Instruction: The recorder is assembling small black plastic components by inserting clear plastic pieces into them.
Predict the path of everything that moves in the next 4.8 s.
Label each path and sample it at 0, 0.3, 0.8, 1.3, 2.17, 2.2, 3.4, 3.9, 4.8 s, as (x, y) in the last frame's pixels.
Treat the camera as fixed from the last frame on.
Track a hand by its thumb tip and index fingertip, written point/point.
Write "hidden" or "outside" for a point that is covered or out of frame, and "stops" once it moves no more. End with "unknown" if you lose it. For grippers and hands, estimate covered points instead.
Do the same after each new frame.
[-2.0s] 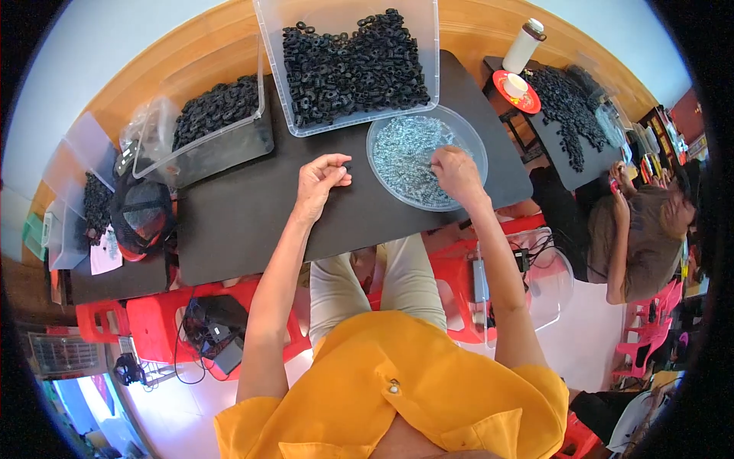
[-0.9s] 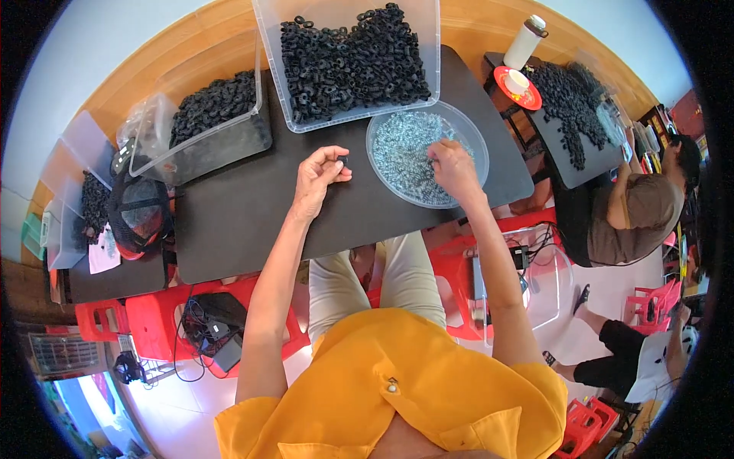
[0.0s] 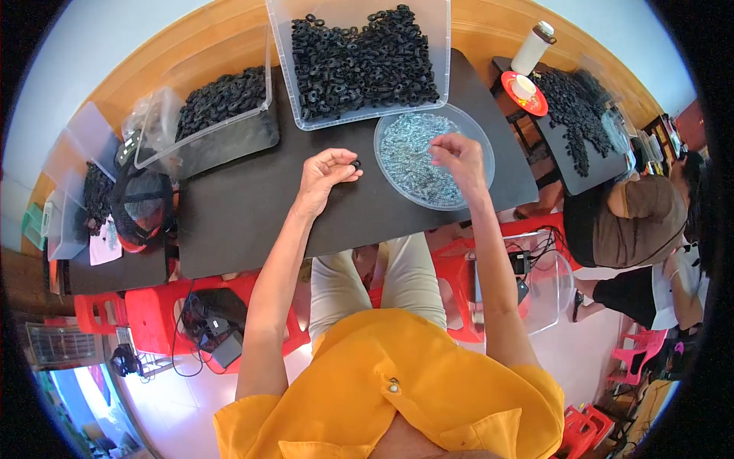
small clear plastic insert: (432, 147) (394, 150) (398, 151) (354, 166) (352, 159) (352, 159) hidden hidden hidden
right hand: (435, 148)/(432, 144) (397, 153)/(395, 148) (402, 155)/(399, 148) (364, 167)/(362, 162) (362, 162)/(362, 157) (360, 162)/(361, 158) (401, 94)/(398, 92) (383, 93)/(378, 90) (370, 60)/(366, 53)

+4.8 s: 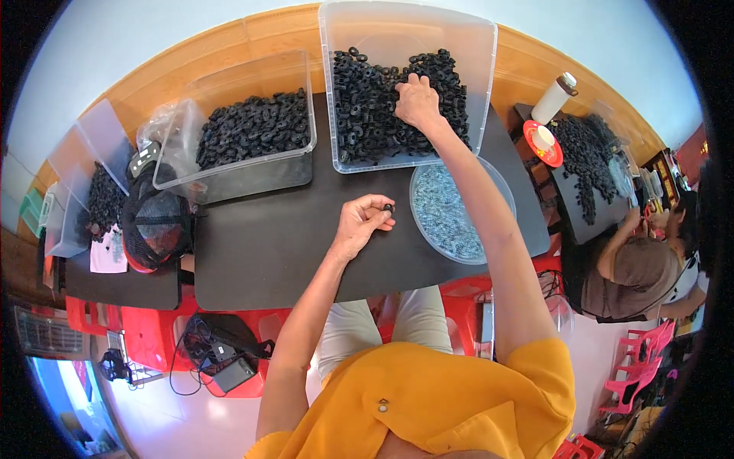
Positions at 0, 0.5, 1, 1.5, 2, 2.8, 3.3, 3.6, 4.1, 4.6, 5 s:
small black plastic ring piece: (388, 207) (389, 208) (388, 209) (387, 201) (375, 200) (371, 199) (385, 200) (385, 203) (386, 204) (382, 212) hidden
small black plastic ring piece: hidden hidden (409, 90) (401, 191) (383, 201) (381, 197) (399, 196) (391, 199) (392, 202) (383, 210) hidden
right hand: (404, 102)/(401, 93) (404, 102)/(400, 91) (411, 92)/(413, 87) (409, 196)/(409, 190) (389, 209)/(391, 203) (386, 199)/(386, 194) (404, 198)/(401, 194) (398, 202)/(394, 196) (398, 203)/(396, 197) (392, 205)/(389, 201) (375, 214)/(380, 199)

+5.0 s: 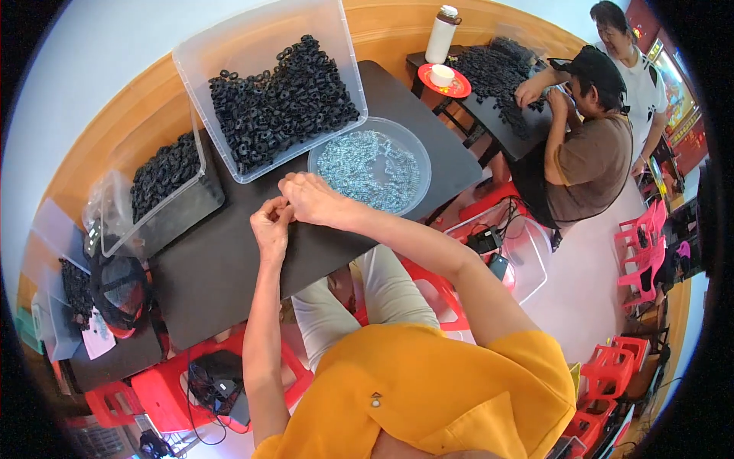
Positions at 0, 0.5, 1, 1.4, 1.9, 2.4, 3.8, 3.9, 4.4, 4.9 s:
left hand: (292, 205)/(290, 199) (283, 206)/(282, 199) (278, 204)/(277, 200) (275, 202)/(276, 197) (274, 198)/(273, 195) (259, 192)/(279, 194) (183, 162)/(188, 159) (133, 158)/(134, 151) (285, 291)/(285, 279) (333, 319)/(328, 309)
right hand: (291, 209)/(290, 194) (295, 210)/(287, 199) (288, 211)/(283, 200) (288, 214)/(281, 202) (285, 204)/(284, 194) (286, 207)/(286, 194) (317, 277)/(309, 264) (335, 294)/(327, 285) (380, 284)/(382, 269) (383, 308)/(387, 299)

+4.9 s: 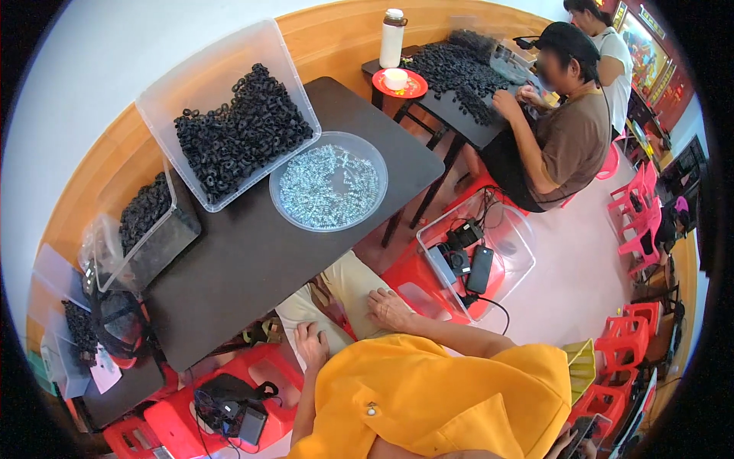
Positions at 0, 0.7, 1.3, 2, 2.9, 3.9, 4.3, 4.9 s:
left hand: (323, 333)/(317, 324) (332, 331)/(325, 322) (359, 308)/(357, 298) (343, 302)/(341, 296) (331, 314)/(333, 308) (255, 264)/(253, 267) (258, 271)/(259, 272) (267, 201)/(268, 200)
right hand: (370, 316)/(373, 307) (363, 307)/(368, 302) (387, 296)/(391, 296) (392, 299)/(394, 298) (382, 300)/(384, 299) (374, 296)/(372, 295) (371, 220)/(371, 217) (305, 156)/(298, 147)

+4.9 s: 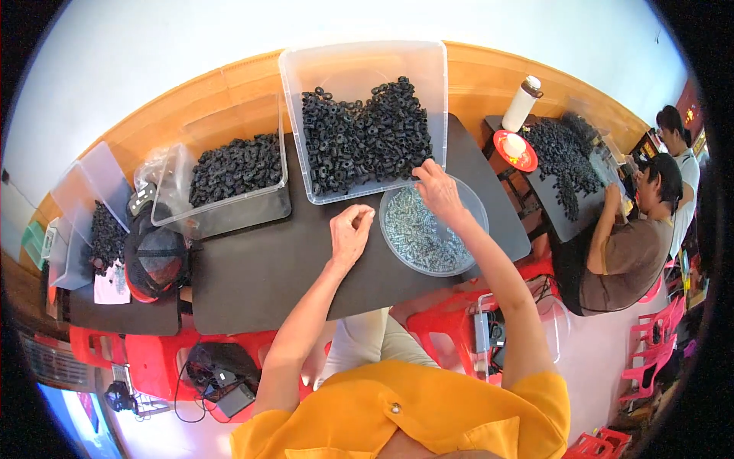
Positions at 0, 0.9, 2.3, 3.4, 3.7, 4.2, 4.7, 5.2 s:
small black plastic ring piece: (414, 176) (384, 231) (381, 219) (386, 223) (379, 216) stops
small clear plastic insert: hidden hidden (422, 215) (389, 220) hidden hidden hidden hidden
small black plastic ring piece: hidden hidden hidden hidden hidden hidden (382, 193) (381, 210)
left hand: (370, 211)/(371, 211) (383, 236)/(386, 224) (379, 222)/(381, 215) (385, 227)/(386, 220) (379, 219)/(378, 212) stops
right hand: (420, 185)/(418, 174) (393, 235)/(391, 225) (427, 214)/(421, 216) (395, 221)/(394, 216) (402, 180)/(400, 176) (396, 149)/(391, 143) (387, 193)/(382, 188) (386, 208)/(383, 205)

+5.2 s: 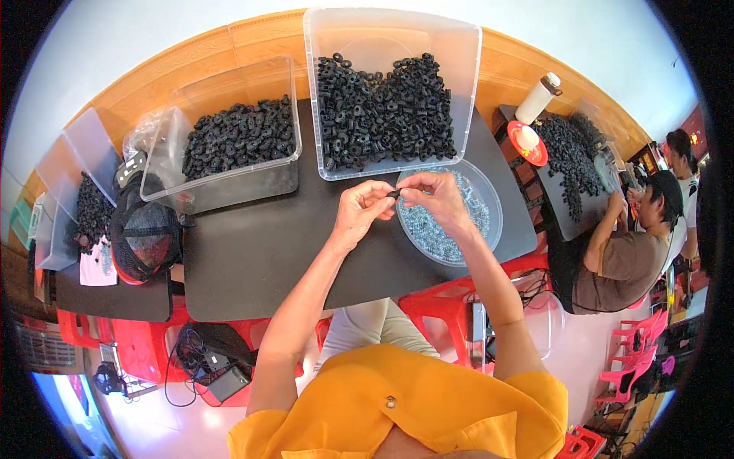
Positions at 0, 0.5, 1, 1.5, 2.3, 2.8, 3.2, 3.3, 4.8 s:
small black plastic ring piece: (392, 195) (392, 200) (381, 195) (379, 194) (311, 144) (255, 106) hidden hidden hidden
small black plastic ring piece: (398, 193) (396, 197) (383, 193) (380, 193) (312, 143) (255, 105) hidden hidden hidden
left hand: (391, 199)/(392, 190) (391, 201)/(393, 194) (383, 197)/(383, 193) (376, 199)/(376, 193) (380, 199)/(380, 195) (253, 114)/(246, 103) (423, 253)/(443, 237) (497, 374)/(527, 358) (364, 189)/(368, 183)
right hand: (404, 191)/(399, 187) (402, 197)/(403, 192) (393, 191)/(394, 188) (383, 204)/(384, 192) (381, 208)/(382, 185) (444, 232)/(446, 222) (441, 228)/(442, 222) (435, 222)/(434, 217) (415, 141)/(411, 133)

